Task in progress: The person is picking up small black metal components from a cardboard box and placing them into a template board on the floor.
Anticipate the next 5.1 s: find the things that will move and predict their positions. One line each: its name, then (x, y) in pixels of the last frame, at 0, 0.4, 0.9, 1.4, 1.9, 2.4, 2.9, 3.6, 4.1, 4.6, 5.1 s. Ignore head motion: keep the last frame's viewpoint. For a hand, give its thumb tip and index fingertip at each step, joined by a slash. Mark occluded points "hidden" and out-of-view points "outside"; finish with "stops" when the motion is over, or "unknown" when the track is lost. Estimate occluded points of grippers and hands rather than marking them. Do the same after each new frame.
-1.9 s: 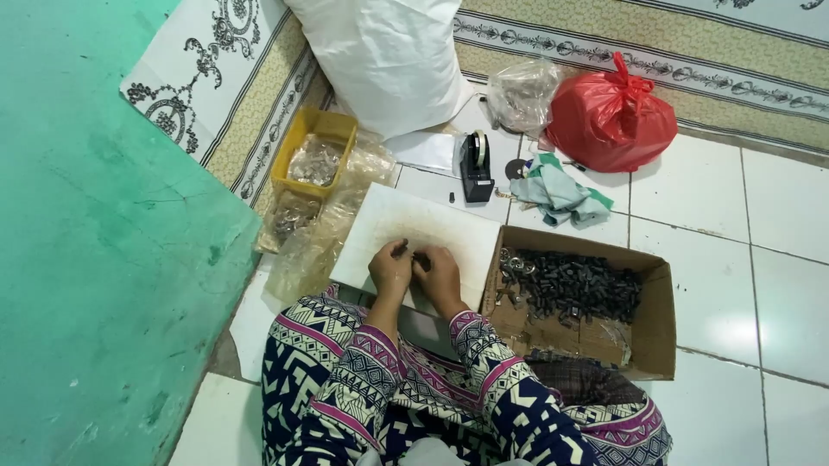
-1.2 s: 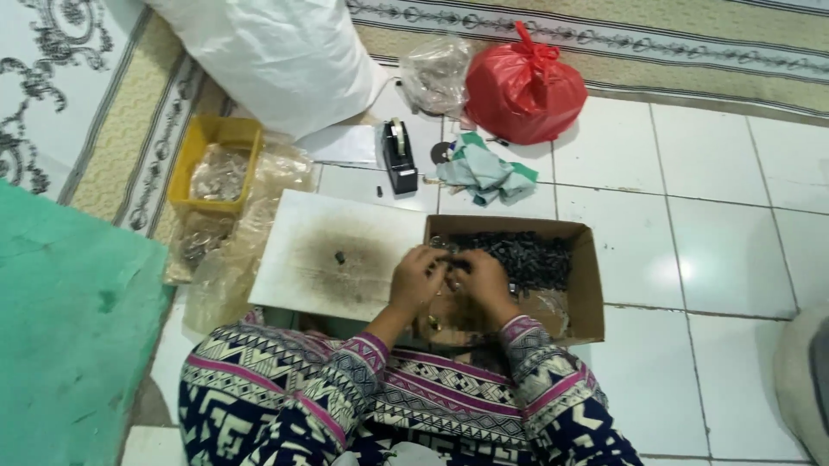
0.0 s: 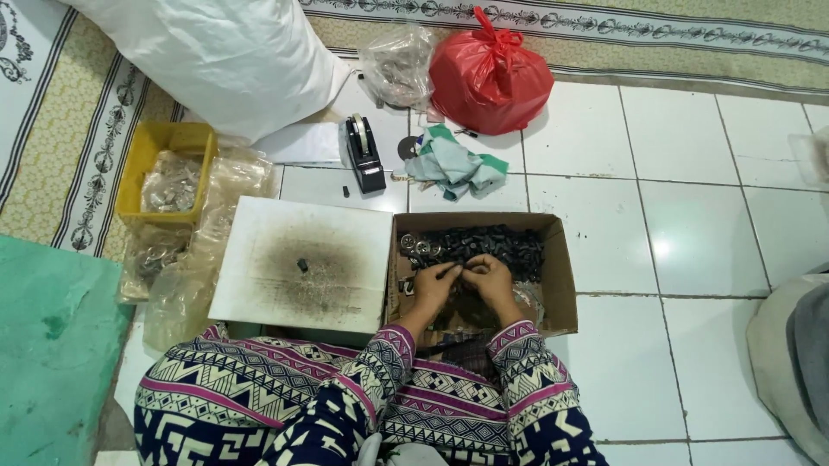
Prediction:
small black metal component: (462, 268) (443, 279) (429, 298) (412, 298) (392, 300) (335, 279) (309, 270) (286, 275) (283, 284) stops
left hand: (457, 266)/(453, 264) (441, 284)/(439, 275) (424, 302)/(422, 294) (408, 309)/(405, 296) (388, 309)/(387, 297) (295, 268)/(287, 257) (291, 273)/(289, 266) (265, 282)/(274, 280) (261, 289)/(266, 275) (397, 277)/(404, 262) (458, 264)/(470, 254)
right hand: (460, 272)/(468, 264) (445, 282)/(448, 278) (431, 301)/(432, 296) (416, 302)/(413, 297) (393, 308)/(391, 300) (331, 288)/(337, 276) (306, 277)/(309, 267) (284, 283)/(280, 271) (310, 285)/(301, 268) (479, 277)/(480, 265) (474, 275)/(473, 261)

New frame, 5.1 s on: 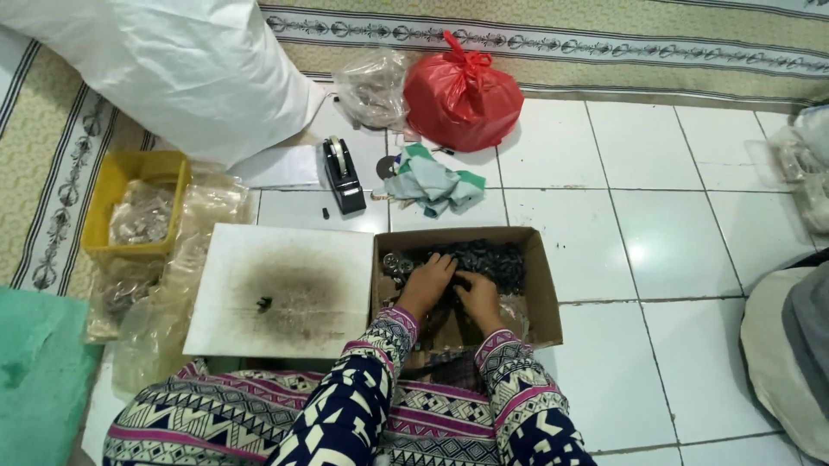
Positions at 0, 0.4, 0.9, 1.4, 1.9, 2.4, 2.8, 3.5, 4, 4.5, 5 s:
small black metal component: hidden hidden (438, 287) (431, 297) (427, 299) (416, 308) (411, 308) (355, 289) (276, 287) stops
left hand: (442, 276)/(453, 265) (443, 272)/(446, 270) (432, 292)/(429, 282) (426, 305)/(424, 295) (410, 312)/(411, 302) (407, 315)/(409, 305) (405, 317)/(408, 307) (328, 289)/(328, 276) (258, 278)/(259, 267) (256, 276)/(259, 265) (362, 290)/(372, 278)
right hand: (458, 286)/(456, 272) (460, 278)/(460, 271) (443, 289)/(444, 287) (434, 300)/(436, 296) (424, 302)/(427, 296) (418, 311)/(417, 307) (417, 316)/(412, 307) (351, 295)/(355, 283) (270, 295)/(271, 284) (269, 296)/(263, 279) (383, 290)/(377, 276)

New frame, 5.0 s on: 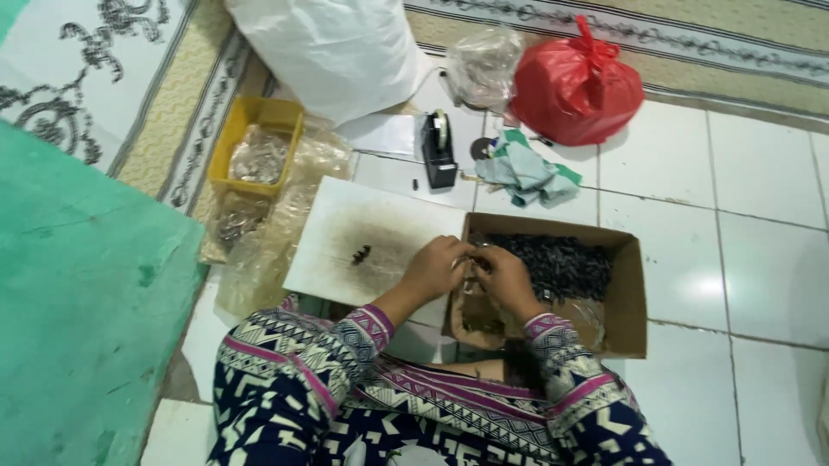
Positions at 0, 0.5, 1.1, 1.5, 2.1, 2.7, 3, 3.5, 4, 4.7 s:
small black metal component: hidden hidden hidden (532, 268) (529, 279) (510, 295) (504, 297) (495, 300) (455, 292) (374, 241)
left hand: (462, 262)/(473, 252) (524, 274)/(522, 262) (525, 267)/(517, 259) (535, 274)/(531, 264) (526, 281)/(527, 273) (506, 303)/(503, 287) (499, 306)/(497, 292) (489, 307)/(490, 294) (446, 298)/(448, 282) (361, 232)/(361, 219)
right hand: (475, 267)/(471, 252) (571, 277)/(576, 263) (554, 273)/(562, 267) (538, 269)/(541, 265) (537, 281)/(537, 279) (524, 297)/(522, 292) (518, 301)/(513, 298) (501, 312)/(499, 302) (453, 297)/(455, 290) (374, 247)/(374, 237)

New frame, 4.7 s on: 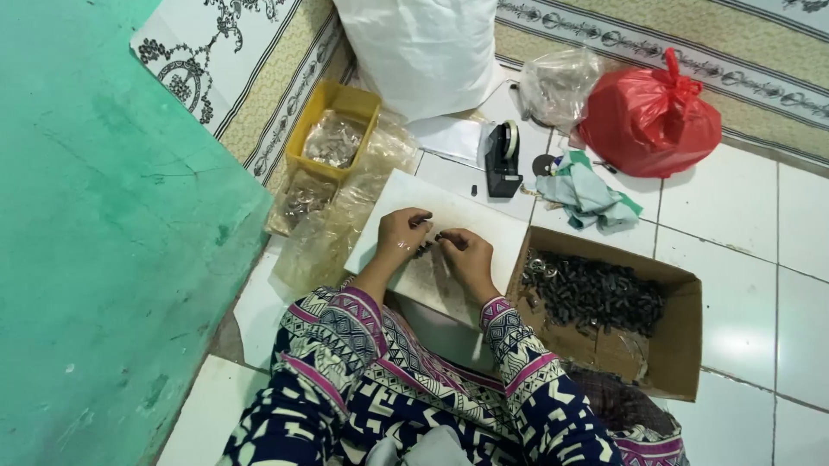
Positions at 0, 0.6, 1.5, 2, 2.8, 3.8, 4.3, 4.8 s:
small black metal component: hidden hidden hidden (605, 305) (578, 294) (538, 298) (510, 274) (457, 233)
left hand: (428, 226)/(429, 214) (428, 219)/(431, 210) (591, 297)/(595, 288) (604, 310)/(602, 302) (587, 303)/(585, 291) (530, 298)/(531, 295) (505, 274)/(505, 270) (434, 214)/(435, 206)
right hand: (441, 242)/(442, 233) (436, 239)/(435, 224) (635, 313)/(636, 303) (616, 304)/(620, 305) (586, 299)/(583, 296) (559, 306)/(557, 300) (521, 284)/(522, 272) (464, 234)/(462, 225)

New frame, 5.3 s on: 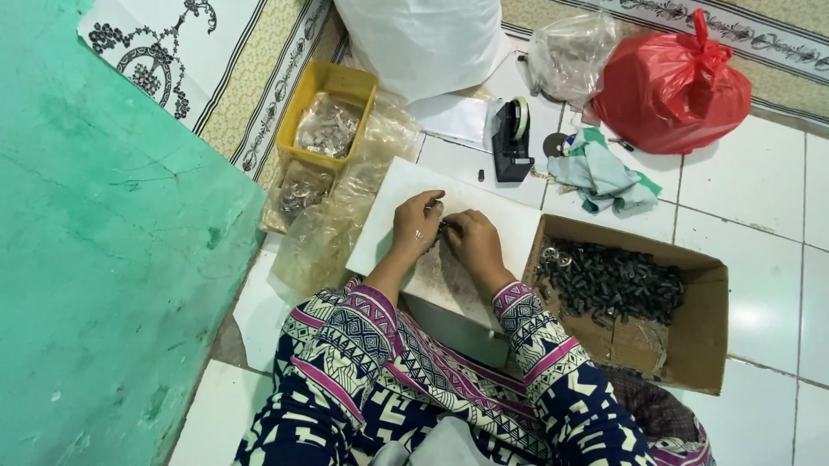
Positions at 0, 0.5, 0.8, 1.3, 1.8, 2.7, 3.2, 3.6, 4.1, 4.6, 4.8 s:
small black metal component: hidden hidden hidden hidden hidden (599, 301) (605, 308) (575, 313) (528, 318) (468, 257) (448, 253)
left hand: (440, 205)/(441, 193) (450, 208)/(453, 192) (532, 233)/(540, 219) (621, 296)/(624, 285) (605, 311)/(615, 297) (601, 308)/(605, 297) (571, 321)/(572, 308) (572, 327)/(570, 309) (527, 327)/(527, 314) (448, 250)/(451, 234) (435, 239)/(436, 227)
right hand: (450, 230)/(448, 220) (476, 230)/(471, 217) (582, 258)/(582, 244) (648, 304)/(651, 296) (634, 294)/(645, 287) (615, 305)/(614, 300) (616, 311)/(614, 305) (595, 322)/(594, 318) (546, 328)/(545, 322) (479, 263)/(483, 250) (451, 259)/(453, 252)

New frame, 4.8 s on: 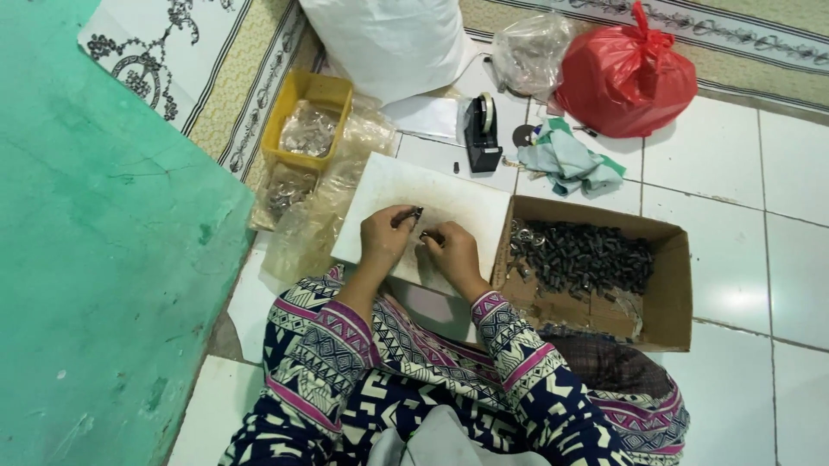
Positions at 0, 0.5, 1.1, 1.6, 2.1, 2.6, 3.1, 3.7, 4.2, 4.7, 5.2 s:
small black metal component: hidden hidden hidden hidden (572, 255) (564, 258) (580, 257) (548, 268) (484, 227) (430, 228) (440, 233)
left hand: (410, 220)/(411, 209) (421, 219)/(424, 204) (547, 252)/(553, 243) (566, 272)/(562, 260) (568, 258)/(563, 250) (559, 258)/(559, 253) (552, 269)/(556, 259) (539, 272)/(539, 262) (477, 232)/(481, 222) (424, 216)/(428, 207) (436, 213)/(438, 201)
right hand: (426, 237)/(428, 231) (420, 241)/(425, 230) (585, 259)/(587, 250) (572, 261)/(574, 256) (580, 252)/(579, 251) (570, 258)/(569, 256) (580, 258)/(578, 256) (556, 267)/(555, 265) (489, 234)/(492, 225) (433, 232)/(433, 225) (431, 235)/(435, 230)

